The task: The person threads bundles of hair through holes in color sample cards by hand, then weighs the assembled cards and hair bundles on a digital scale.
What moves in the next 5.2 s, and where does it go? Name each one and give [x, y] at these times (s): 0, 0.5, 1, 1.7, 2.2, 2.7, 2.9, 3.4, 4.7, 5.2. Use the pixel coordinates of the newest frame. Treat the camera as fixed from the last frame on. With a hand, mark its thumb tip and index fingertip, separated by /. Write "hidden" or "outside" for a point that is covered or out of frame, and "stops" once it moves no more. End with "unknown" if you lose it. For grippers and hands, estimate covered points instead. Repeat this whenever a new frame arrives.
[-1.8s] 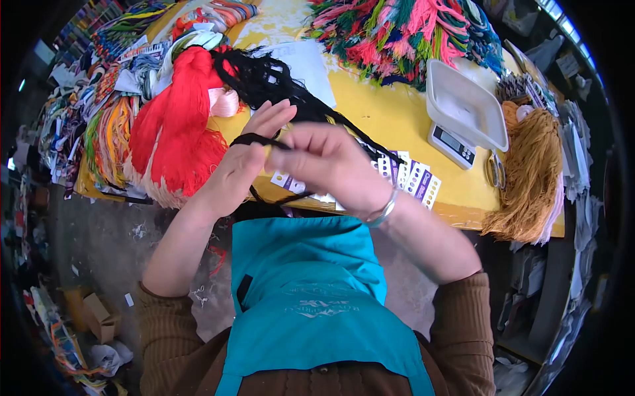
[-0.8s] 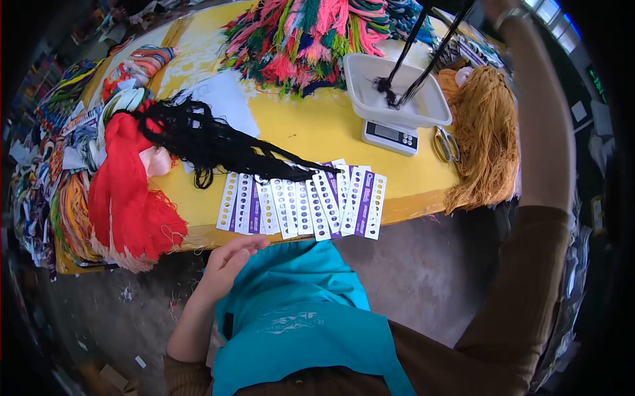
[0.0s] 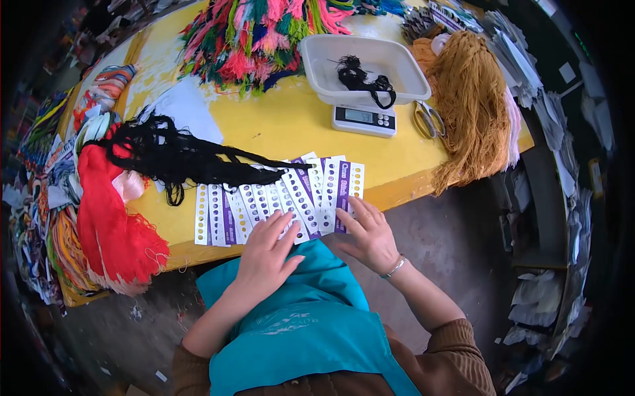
small black thread bundle: [363, 81] [363, 81] [363, 81] [496, 183] [401, 210] [355, 177] [346, 173] [337, 162] [363, 192] [363, 192]
right hand: [344, 245]/[345, 211] [356, 230]/[349, 215] [388, 119]/[393, 106] [600, 237]/[595, 245] [380, 171]/[376, 169] [342, 190]/[342, 183] [337, 176]/[338, 169] [331, 165]/[331, 162] [336, 160]/[331, 157] [336, 159]/[332, 157]

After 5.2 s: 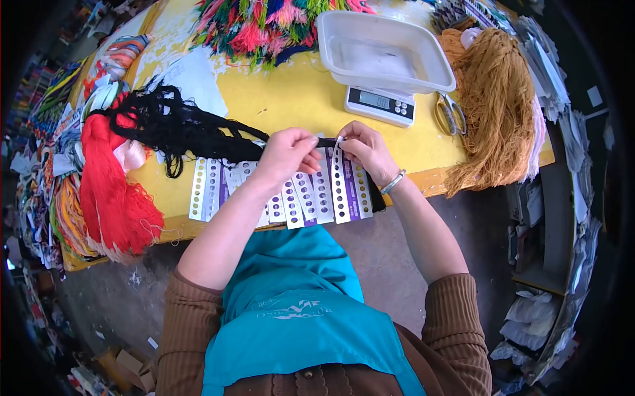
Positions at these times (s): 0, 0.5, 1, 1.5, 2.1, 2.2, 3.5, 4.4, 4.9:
small black thread bundle: [369, 183] [368, 184] [338, 151] [334, 157] [255, 167] [260, 166] [261, 150] [234, 148] [211, 127]
white and purple sample card: [351, 184] [349, 184] [348, 186] [349, 189] [342, 195] [341, 193] [334, 188] [349, 190] [330, 183]
left hand: [315, 139]/[317, 145] [315, 133]/[318, 147] [333, 149]/[335, 163] [275, 133]/[272, 146] [233, 173]/[234, 174] [238, 171]/[241, 173] [240, 152]/[242, 137] [314, 157]/[315, 151] [230, 127]/[234, 127]
right hand: [343, 144]/[340, 141] [337, 146]/[338, 144] [328, 145]/[335, 144] [331, 138]/[335, 151] [331, 155]/[328, 144] [330, 155]/[326, 147] [323, 161]/[330, 133] [325, 161]/[333, 129] [320, 160]/[322, 139]

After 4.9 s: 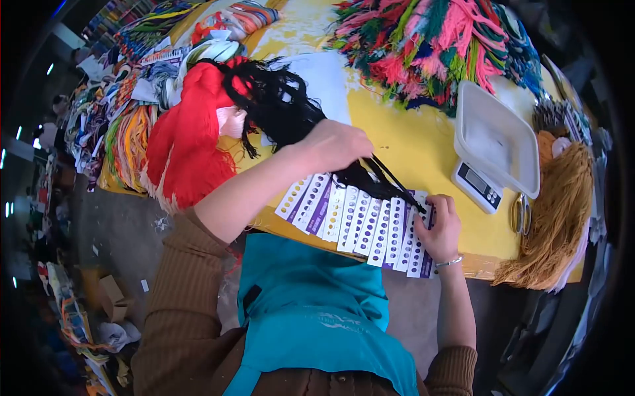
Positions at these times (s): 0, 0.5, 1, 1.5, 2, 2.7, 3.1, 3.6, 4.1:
small black thread bundle: [332, 139] [318, 143] hidden hidden hidden hidden hidden hidden hidden
red thread skein: hidden [207, 83] [207, 83] [207, 83] [207, 83] [134, 76] [73, 114] [113, 202] [167, 226]
large red thread skein: [189, 134] [201, 139] [209, 137] [194, 149] [192, 151] [205, 135] [164, 138] [163, 159] [163, 159]
left hand: [361, 153]/[363, 154] [207, 97]/[178, 82] [197, 112]/[176, 102] [166, 113]/[171, 110] [165, 134]/[164, 122] [191, 117]/[179, 103] [141, 126]/[121, 119] [120, 223]/[104, 192] [192, 250]/[161, 222]
right hand: [420, 217]/[430, 201] [411, 207]/[417, 190] [248, 128]/[247, 113] [278, 116]/[280, 97] [238, 65]/[242, 62] [142, 32]/[147, 32] [78, 43]/[75, 47] [116, 148]/[119, 139] [187, 230]/[186, 203]

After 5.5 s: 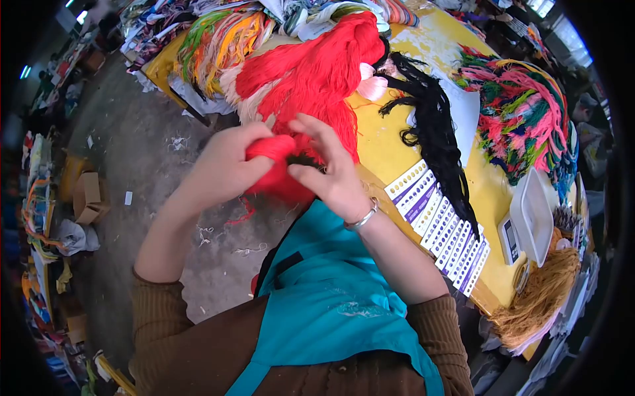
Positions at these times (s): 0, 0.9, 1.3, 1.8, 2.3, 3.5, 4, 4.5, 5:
red thread skein: [276, 163] [283, 165] [341, 161] [384, 147] [284, 143] [418, 161] [399, 153] [400, 156] [400, 150]
white and purple sample card: [409, 181] [409, 181] [409, 181] [409, 181] [409, 181] [409, 181] [409, 181] [415, 192] [419, 192]
thin red thread strand: hidden hidden hidden [404, 166] [493, 221] [481, 212] [472, 221] [470, 220] [477, 223]
left hand: [264, 153]/[268, 143] [268, 111]/[321, 114] [341, 126]/[371, 128] [391, 158]/[395, 133] [231, 100]/[262, 70] [432, 166]/[428, 172] [418, 157]/[416, 162] [421, 164]/[420, 167] [420, 158]/[417, 161]
right hand: [295, 168]/[301, 124] [335, 140]/[337, 125] [361, 167]/[359, 162] [411, 177]/[408, 176] [555, 240]/[550, 245] [441, 179]/[440, 180] [434, 175]/[434, 176] [431, 173]/[432, 174] [427, 170]/[431, 173]

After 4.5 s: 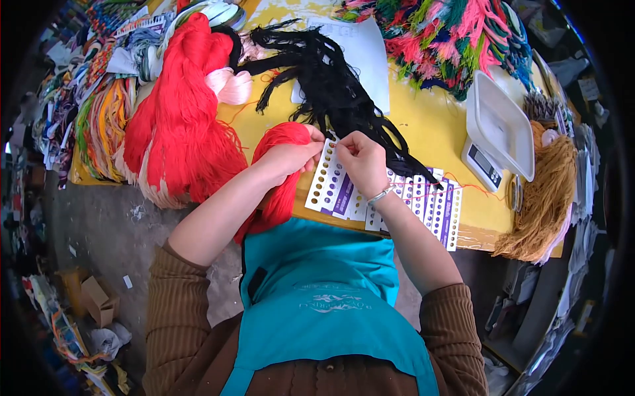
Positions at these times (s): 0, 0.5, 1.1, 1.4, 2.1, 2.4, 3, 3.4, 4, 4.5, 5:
red thread skein: [278, 163] [272, 160] [284, 153] [220, 152] [268, 157] [275, 167] [276, 170] [276, 180] [246, 174] [287, 158] [292, 157]
white and purple sample card: [329, 180] [332, 180] [332, 181] [333, 181] [326, 196] stops
thin red thread strand: [412, 182] [423, 182] [425, 182] [284, 111] [252, 103] stops
thin red thread strand: hidden hidden hidden hidden hidden [315, 155] [315, 160] [347, 147] [397, 144] [442, 188] [446, 187]
left hand: [323, 144]/[326, 146] [318, 140]/[317, 144] [337, 145]/[334, 151] [226, 68]/[216, 80] [288, 109]/[321, 104] [304, 132]/[340, 132] [310, 134]/[339, 133] [306, 151]/[332, 156] [271, 132]/[290, 125] [338, 144]/[343, 145] [346, 144]/[346, 148]
right hand: [340, 148]/[343, 148] [333, 148]/[341, 147] [335, 136]/[342, 139] [335, 147]/[342, 141] [316, 144]/[313, 141] [326, 152]/[323, 153] [325, 157]/[322, 156] [401, 145]/[392, 144] [481, 148]/[478, 139] [355, 147]/[356, 148] [355, 146]/[356, 147]

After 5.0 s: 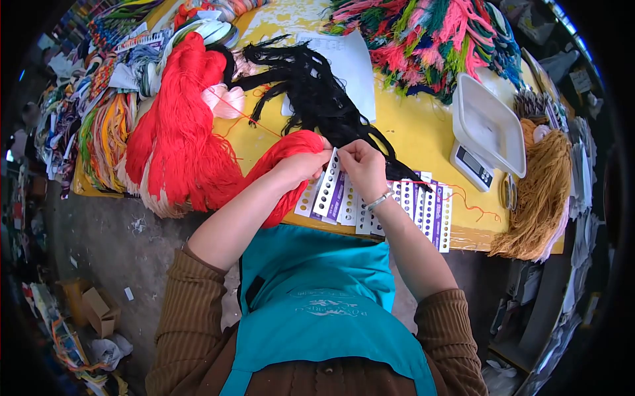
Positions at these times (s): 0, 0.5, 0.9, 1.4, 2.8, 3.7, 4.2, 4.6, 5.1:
red thread skein: [283, 166] [281, 168] [285, 162] [211, 168] [206, 185] [297, 184] [296, 182] [296, 178] [287, 176]
thin red thread strand: [432, 187] [430, 188] [428, 188] [283, 147] stops
left hand: [333, 152]/[334, 156] [335, 156]/[334, 164] [334, 149]/[326, 156] [200, 93]/[214, 88] [186, 133]/[210, 122] [347, 180]/[345, 171] [342, 172]/[347, 171] [341, 166]/[343, 175] [335, 166]/[335, 171]
right hand: [341, 153]/[343, 155] [335, 153]/[342, 152] [334, 145]/[342, 149] [339, 155]/[340, 149] [564, 179]/[563, 167] [367, 163]/[364, 166] [357, 168]/[359, 169] [356, 170]/[357, 170] [346, 173]/[355, 171]

